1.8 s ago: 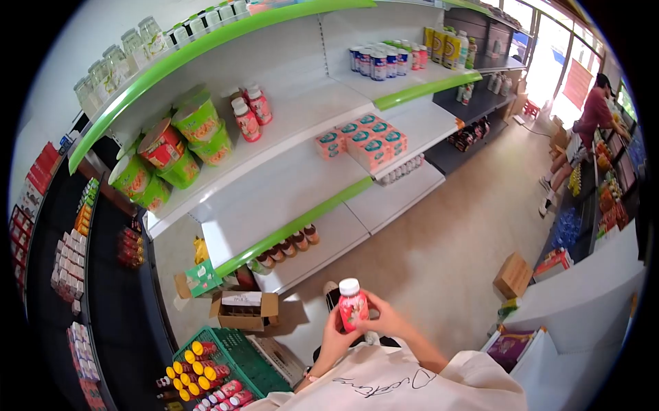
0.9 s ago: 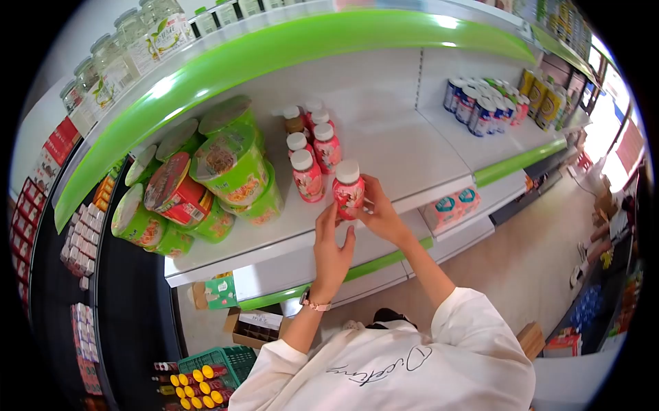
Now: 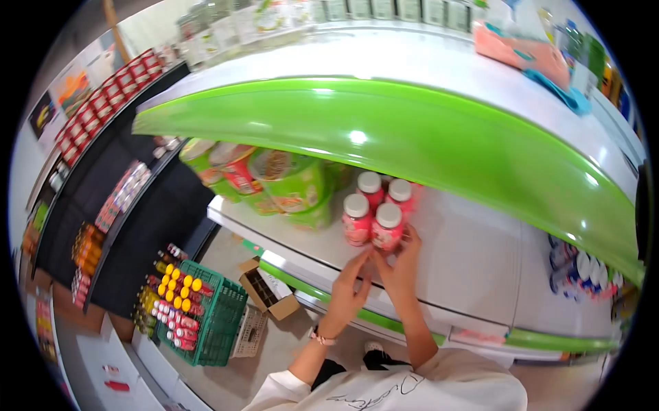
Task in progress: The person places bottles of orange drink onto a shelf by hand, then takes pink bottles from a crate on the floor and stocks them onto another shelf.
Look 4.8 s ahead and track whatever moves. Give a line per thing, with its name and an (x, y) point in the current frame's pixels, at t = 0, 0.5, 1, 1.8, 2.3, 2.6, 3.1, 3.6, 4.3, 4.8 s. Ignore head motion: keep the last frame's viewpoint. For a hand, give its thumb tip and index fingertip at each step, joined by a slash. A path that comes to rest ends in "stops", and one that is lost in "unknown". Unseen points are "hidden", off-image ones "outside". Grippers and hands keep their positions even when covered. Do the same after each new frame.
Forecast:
left hand: (367, 274)/(367, 248) (294, 398)/(290, 383) outside outside outside/(120, 406) (89, 386)/(91, 380) (93, 356)/(96, 353) (86, 313)/(88, 310) (124, 308)/(127, 310) (145, 312)/(147, 310)
right hand: (378, 247)/(408, 223) (291, 372)/(288, 366) outside outside outside (102, 389)/(104, 393) (102, 363)/(105, 367) (95, 321)/(96, 324) (127, 314)/(127, 311) (147, 315)/(156, 317)

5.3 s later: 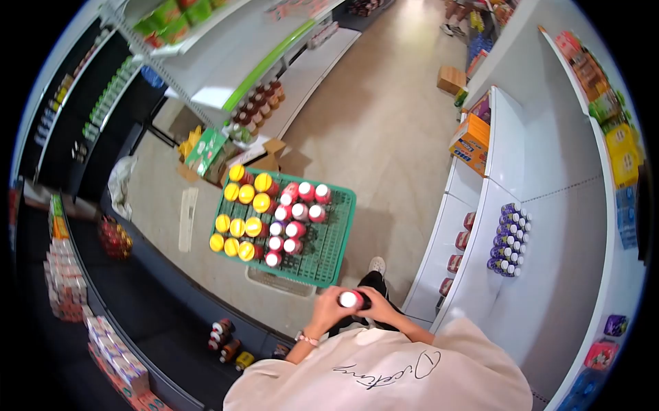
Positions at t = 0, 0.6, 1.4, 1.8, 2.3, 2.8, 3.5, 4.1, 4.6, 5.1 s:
pink drink bottle with white cap: (353, 301) (475, 218) (455, 76) (410, 42) (374, 5) outside outside outside stops
left hand: (355, 305)/(349, 292) (486, 222)/(484, 197) (460, 67)/(452, 58) (415, 35)/(406, 30) outside outside outside outside outside unknown
right hand: (357, 313)/(356, 288) (477, 225)/(473, 213) (460, 67)/(454, 66) (414, 35)/(410, 33) (377, 0)/outside outside outside outside outside unknown

